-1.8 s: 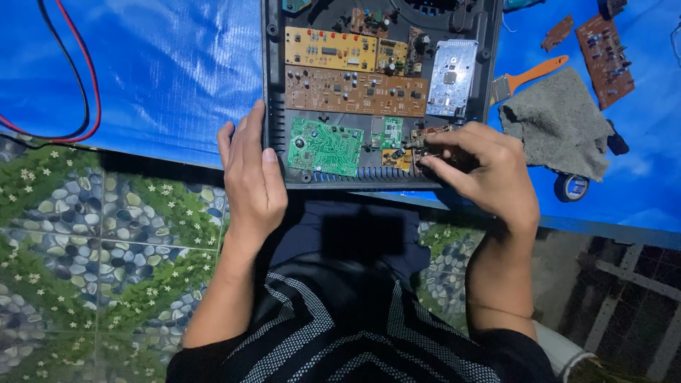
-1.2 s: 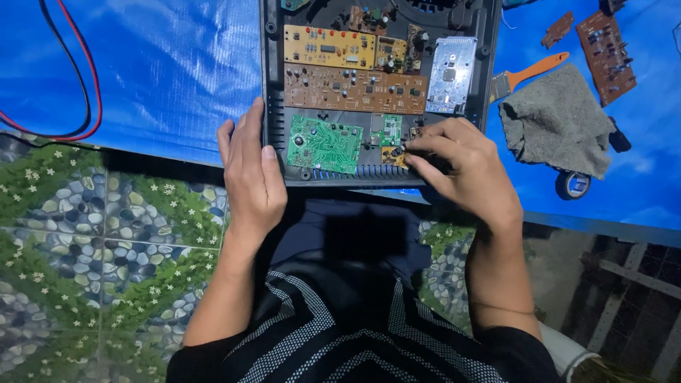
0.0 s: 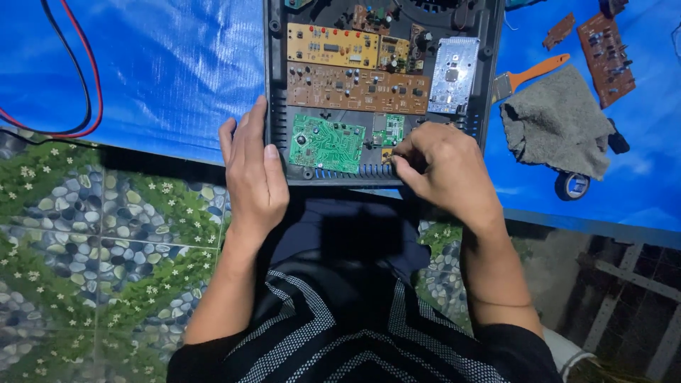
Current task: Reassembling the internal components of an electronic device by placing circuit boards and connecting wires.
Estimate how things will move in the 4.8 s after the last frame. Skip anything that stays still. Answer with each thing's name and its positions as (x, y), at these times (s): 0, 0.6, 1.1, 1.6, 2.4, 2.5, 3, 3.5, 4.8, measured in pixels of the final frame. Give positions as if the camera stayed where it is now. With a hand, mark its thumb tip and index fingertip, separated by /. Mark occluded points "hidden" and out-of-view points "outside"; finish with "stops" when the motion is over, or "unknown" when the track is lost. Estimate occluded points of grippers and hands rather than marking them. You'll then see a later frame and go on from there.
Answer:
small brown circuit board: (559, 31) (559, 31) (559, 31) (559, 31) (579, 16) (580, 16) (500, 45) (512, 37) outside
left hand: (268, 143)/(263, 98) (267, 142)/(262, 96) (270, 146)/(268, 97) (285, 142)/(277, 94) (278, 133)/(270, 83) (275, 134)/(267, 84) (271, 135)/(259, 87) (269, 137)/(260, 89) (266, 135)/(256, 85)
right hand: (398, 157)/(402, 155) (351, 161)/(349, 129) (343, 158)/(347, 124) (542, 97)/(552, 76) (573, 34)/(594, 9) (569, 42)/(592, 13) (499, 88)/(515, 44) (522, 72)/(538, 47) outside

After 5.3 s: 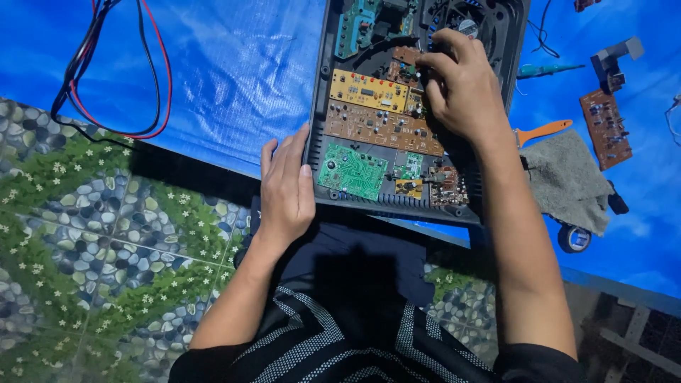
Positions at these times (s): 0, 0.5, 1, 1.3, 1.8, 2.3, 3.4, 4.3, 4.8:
large brown rectangular circuit board: (605, 129) (605, 129) (605, 129) (605, 129) (605, 129) (605, 129) (613, 131) (620, 134) (620, 134)
small dark round component: (615, 81) (615, 81) (615, 81) (615, 81) (615, 81) (615, 81) (615, 81) (618, 92) (632, 106)
grey metal heat sink bracket: (614, 57) (614, 57) (614, 57) (614, 57) (614, 57) (614, 57) (614, 57) (614, 57) (627, 77)
left hand: (305, 167)/(305, 128) (305, 167)/(304, 126) (305, 168)/(304, 129) (306, 169)/(306, 130) (308, 170)/(308, 131) (312, 176)/(313, 136) (322, 168)/(321, 128) (313, 166)/(314, 126) (318, 167)/(318, 129)
right hand: (435, 77)/(423, 60) (439, 81)/(423, 57) (441, 72)/(439, 62) (437, 75)/(437, 64) (440, 74)/(440, 62) (561, 128)/(584, 107) (603, 169)/(631, 160) (596, 93)/(636, 72) (623, 104)/(640, 87)

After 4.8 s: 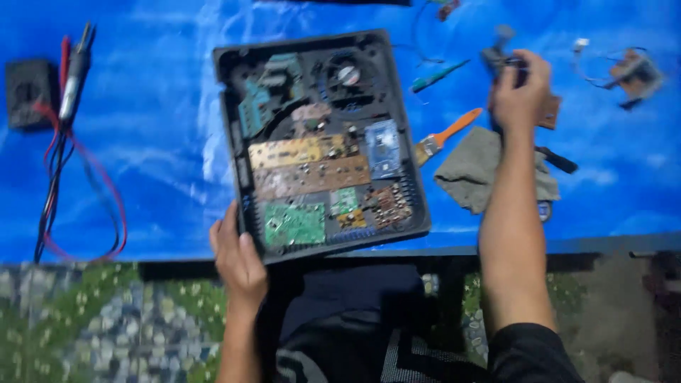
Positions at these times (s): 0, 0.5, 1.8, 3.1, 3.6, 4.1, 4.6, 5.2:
small dark round component: (514, 70) (518, 68) (523, 81) (609, 80) (590, 67) (570, 64) (565, 48) (214, 57)
grey metal heat sink bracket: (498, 49) (482, 50) stops
left hand: (246, 237)/(235, 206) (239, 236)/(227, 204) (234, 262)/(233, 222) (237, 254)/(229, 217) (239, 250)/(237, 213) (235, 255)/(233, 218) (231, 258)/(231, 218) (226, 261)/(227, 221)
right hand: (511, 70)/(516, 52) (515, 61)/(516, 50) (516, 81)/(525, 67) (608, 79)/(622, 71) (593, 73)/(605, 60) (577, 69)/(580, 64) (570, 56)/(584, 37) (234, 48)/(209, 42)

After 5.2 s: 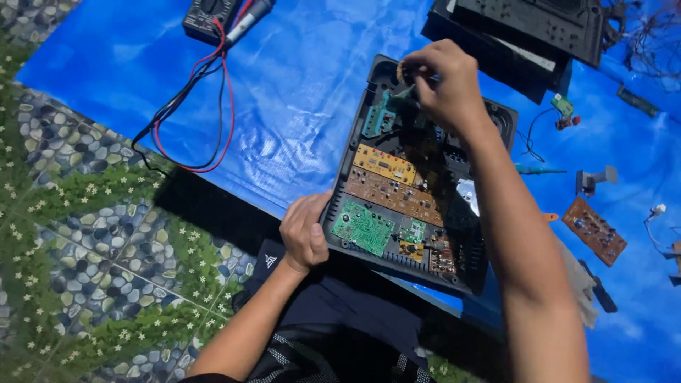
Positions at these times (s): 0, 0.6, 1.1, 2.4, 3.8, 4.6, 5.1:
small dark round component: (405, 72) (388, 76) stops
right hand: (421, 75)/(409, 61) (400, 87)/(383, 69) (404, 98)/(388, 68) (395, 85)/(383, 70) (434, 108)/(427, 89) (389, 75)/(392, 71) (391, 76)/(395, 72)

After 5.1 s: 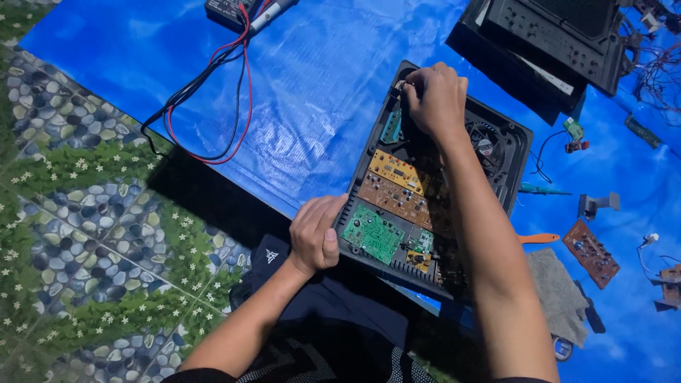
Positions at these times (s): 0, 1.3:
left hand: (334, 227)/(346, 196) (271, 247)/(282, 238)
right hand: (408, 86)/(412, 83) (562, 208)/(579, 194)

